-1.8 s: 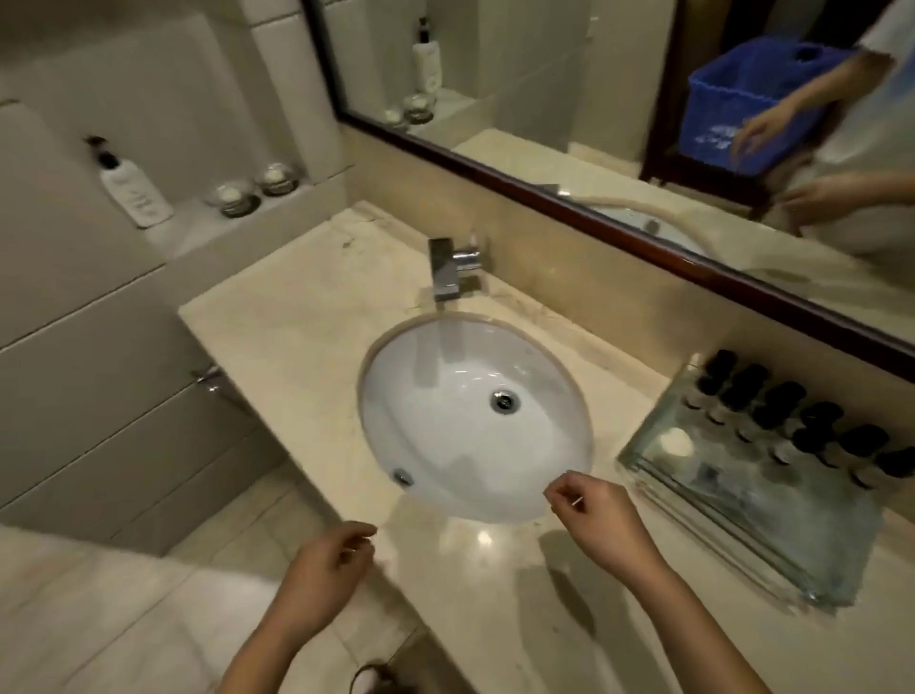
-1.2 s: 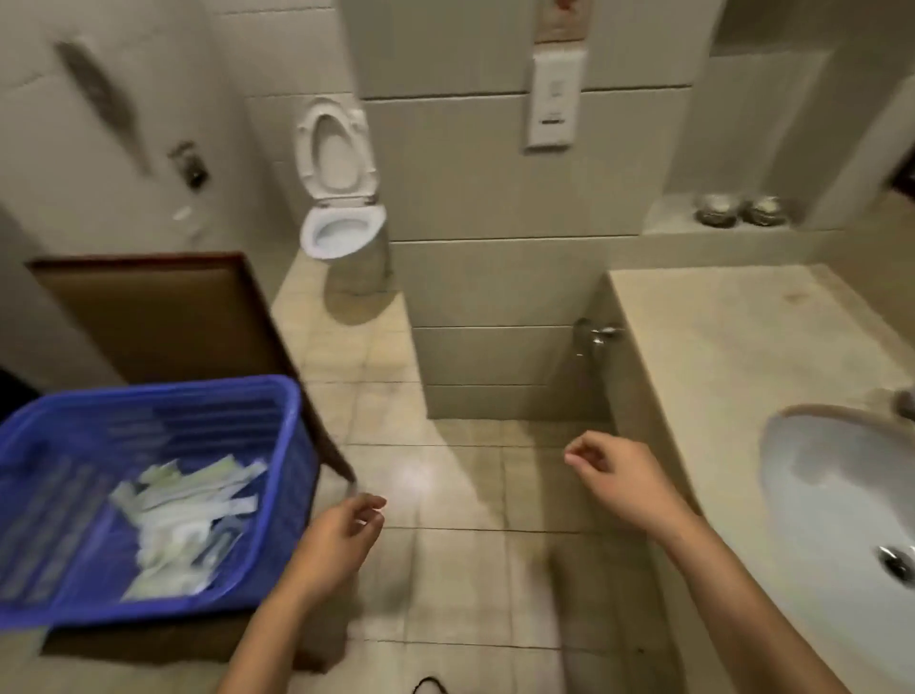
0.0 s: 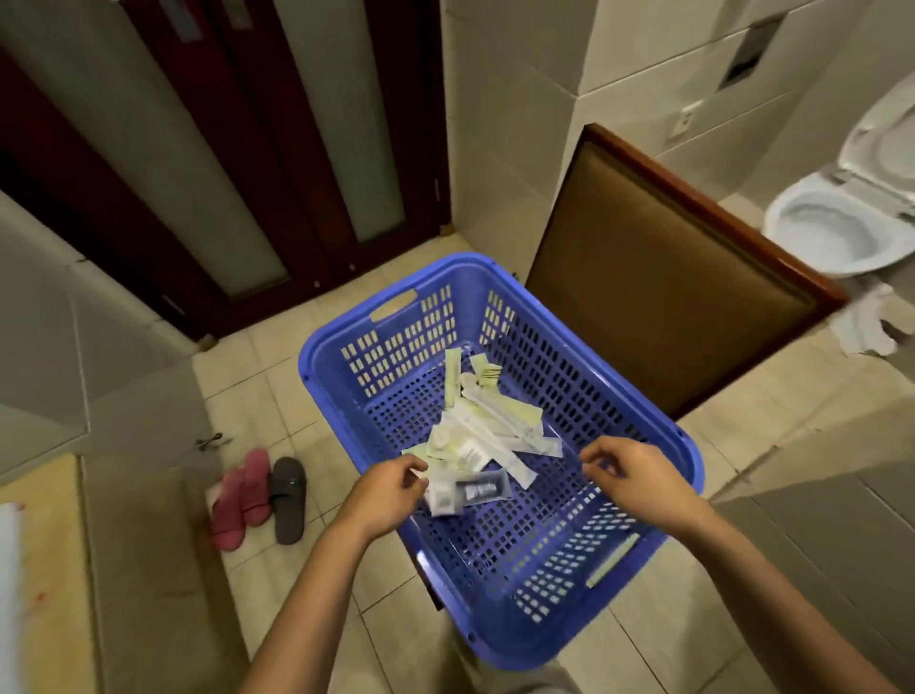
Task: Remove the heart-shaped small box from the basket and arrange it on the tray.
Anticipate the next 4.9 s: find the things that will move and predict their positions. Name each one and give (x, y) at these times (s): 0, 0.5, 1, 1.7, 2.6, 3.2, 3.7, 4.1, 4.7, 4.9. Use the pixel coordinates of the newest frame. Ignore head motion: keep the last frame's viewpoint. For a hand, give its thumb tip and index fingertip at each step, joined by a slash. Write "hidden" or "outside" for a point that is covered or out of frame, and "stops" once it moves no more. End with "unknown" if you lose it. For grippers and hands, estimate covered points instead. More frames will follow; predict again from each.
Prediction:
heart-shaped small box: (469, 381) (469, 381) (469, 381) (469, 381) (469, 381) (471, 381) (453, 368) (485, 364) (642, 438) outside
heart-shaped small box: hidden hidden hidden hidden (520, 424) (515, 417) (515, 406) (522, 359) (703, 508) outside
left hand: (426, 475)/(425, 464) (438, 429)/(437, 428) (449, 432)/(428, 419) (464, 425)/(447, 423) (466, 379)/(468, 380) (471, 375)/(467, 372) (457, 363)/(452, 362) (486, 356)/(486, 353) (649, 429)/(648, 420) outside
right hand: (582, 460)/(577, 458) (502, 423)/(499, 423) (502, 437)/(500, 442) (473, 430)/(467, 429) (512, 426)/(514, 421) (504, 424)/(511, 415) (505, 411)/(507, 404) (515, 361)/(520, 357) (709, 489)/(713, 481) outside

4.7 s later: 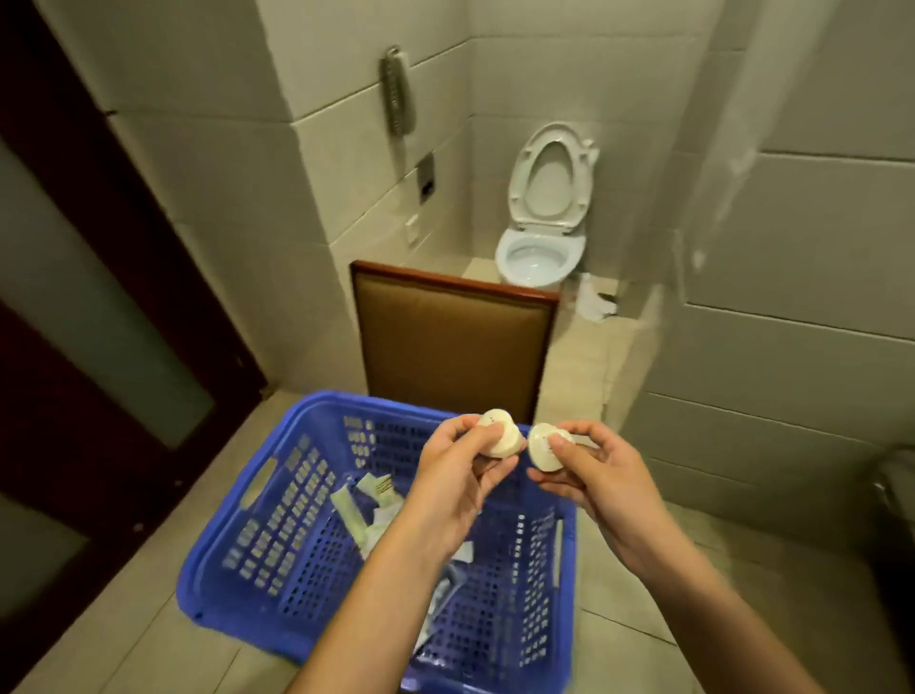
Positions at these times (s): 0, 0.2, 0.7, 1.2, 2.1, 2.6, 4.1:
heart-shaped small box: (499, 434) (677, 452) outside hidden hidden hidden hidden
heart-shaped small box: (549, 446) (744, 479) hidden hidden hidden hidden hidden
left hand: (499, 426)/(495, 421) (683, 446)/(682, 434) outside unknown
right hand: (547, 436)/(546, 431) (749, 477)/(749, 462) unknown

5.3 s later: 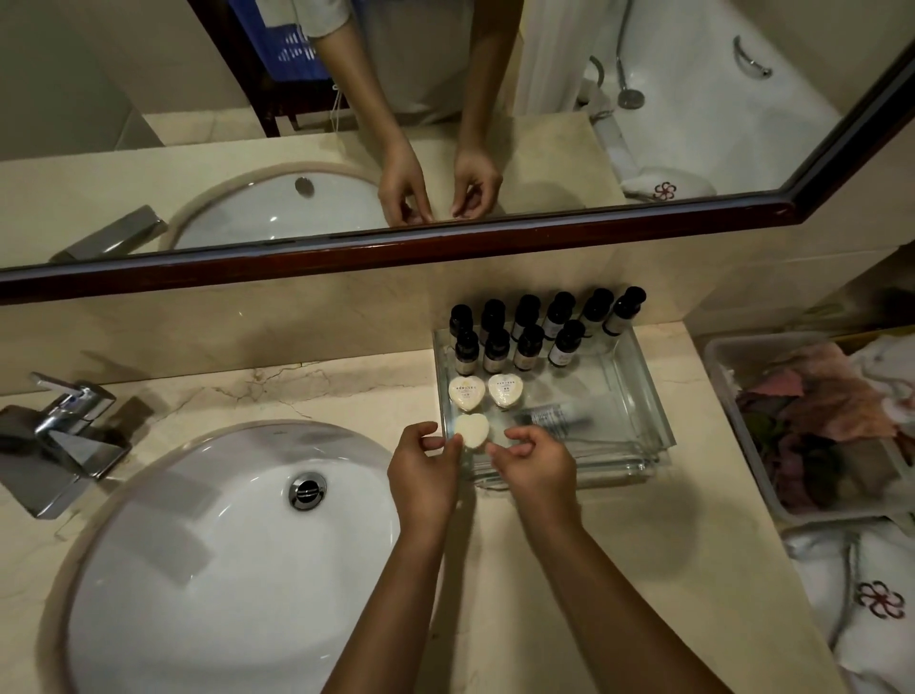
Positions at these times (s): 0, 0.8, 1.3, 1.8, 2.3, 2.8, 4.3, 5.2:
left hand: (453, 430)/(434, 420) outside unknown
right hand: (482, 444)/(498, 434) (362, 570)/(360, 566) unknown

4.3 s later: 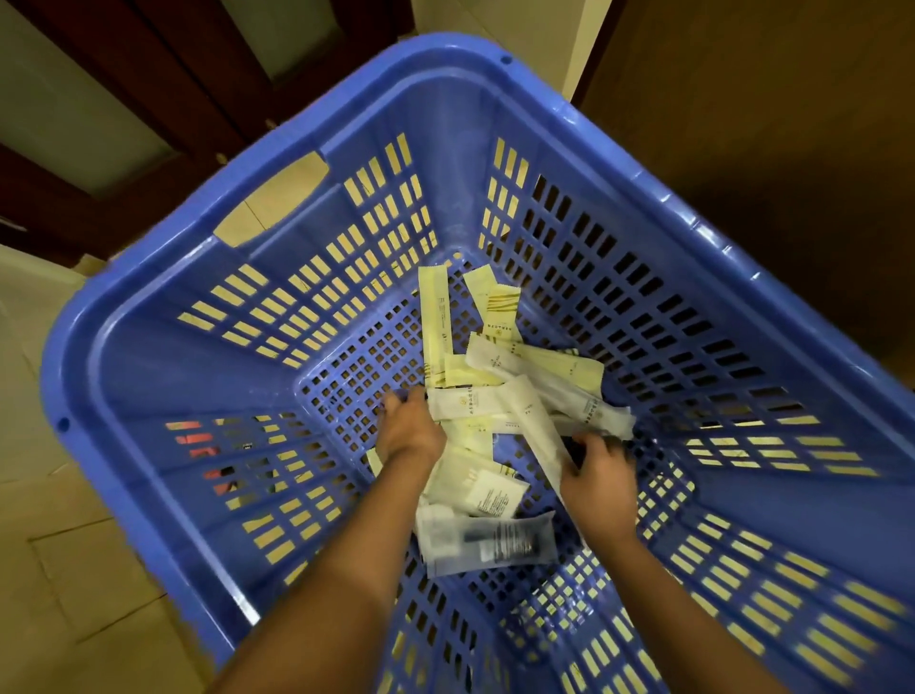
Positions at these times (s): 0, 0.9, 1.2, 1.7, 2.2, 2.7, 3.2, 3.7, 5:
heart-shaped small box: hidden (475, 394) (483, 407) (504, 434) (639, 432) hidden hidden hidden hidden
long white sachet: (540, 436) (556, 464) (550, 460) (549, 474) (549, 474) hidden hidden hidden hidden
left hand: (440, 418)/(419, 390) (454, 390)/(483, 381) (474, 397)/(497, 393) (502, 427)/(505, 421) (629, 437)/(638, 402) unknown
right hand: (570, 463)/(577, 443) (566, 422)/(567, 401) (561, 452)/(566, 441) (547, 417)/(543, 414) (667, 414)/(656, 404) unknown

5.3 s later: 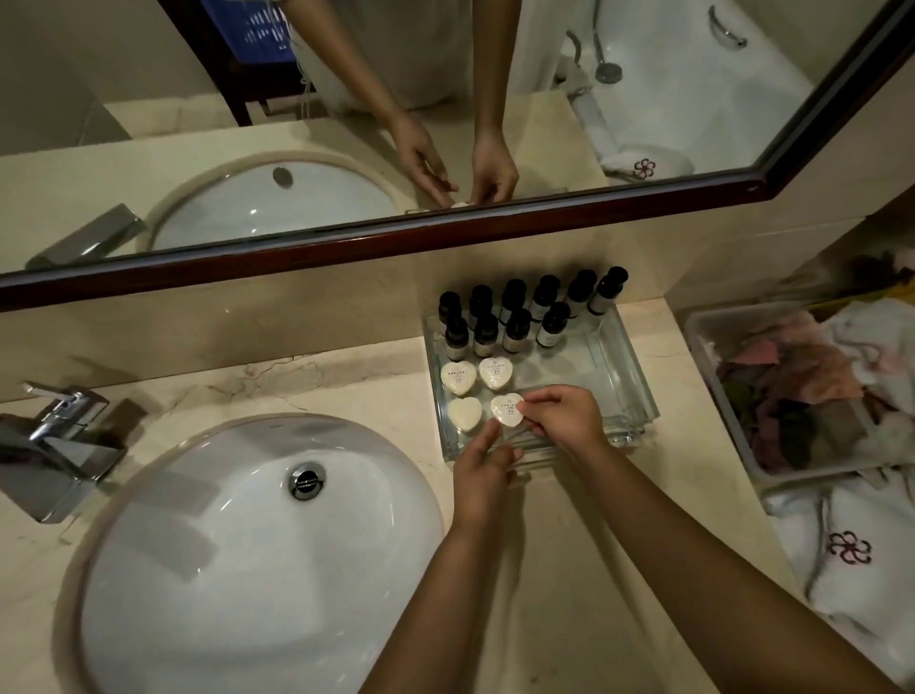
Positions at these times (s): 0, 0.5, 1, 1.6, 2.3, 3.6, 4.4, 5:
clear tray drawer: (550, 432) (550, 432) (550, 432) (544, 417) (550, 440) (564, 512) (552, 506) (552, 506)
left hand: (510, 447)/(498, 416) (519, 450)/(500, 416) (437, 481)/(441, 472) (478, 453)/(480, 456) (475, 480)/(478, 472) (503, 595)/(484, 573) (462, 626)/(450, 607) outside
right hand: (515, 406)/(519, 399) (509, 399)/(517, 399) (624, 454)/(616, 465) (621, 434)/(639, 419) (634, 452)/(634, 460) (674, 565)/(679, 566) (703, 501)/(703, 494) outside

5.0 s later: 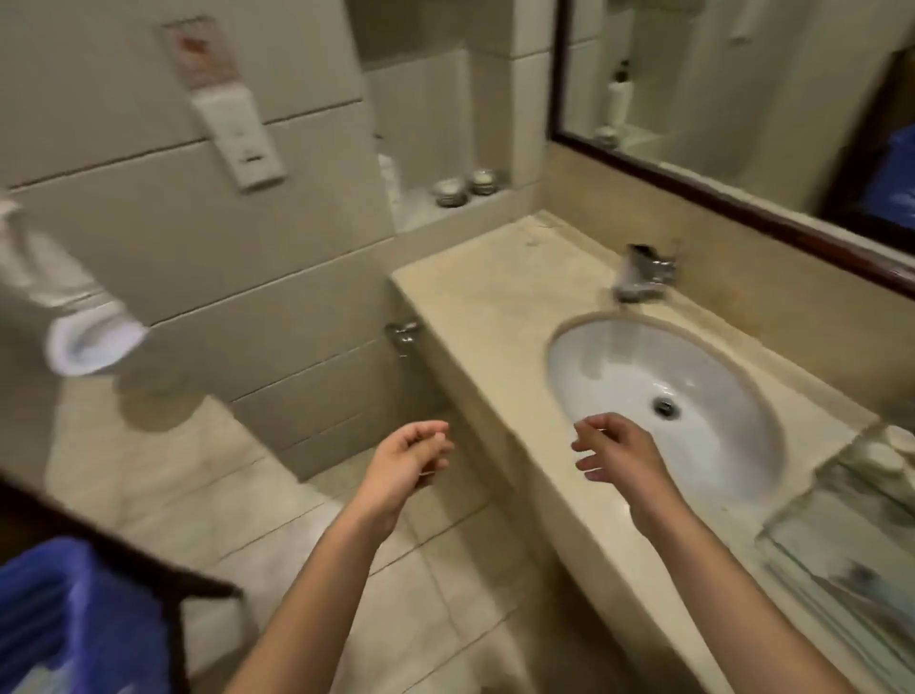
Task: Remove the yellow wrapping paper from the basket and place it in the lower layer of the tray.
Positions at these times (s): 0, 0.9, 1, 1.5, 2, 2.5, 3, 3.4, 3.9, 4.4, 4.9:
left hand: (442, 438)/(451, 427) outside outside outside outside outside outside outside outside outside outside
right hand: (580, 424)/(578, 431) outside outside outside outside outside outside outside outside outside outside

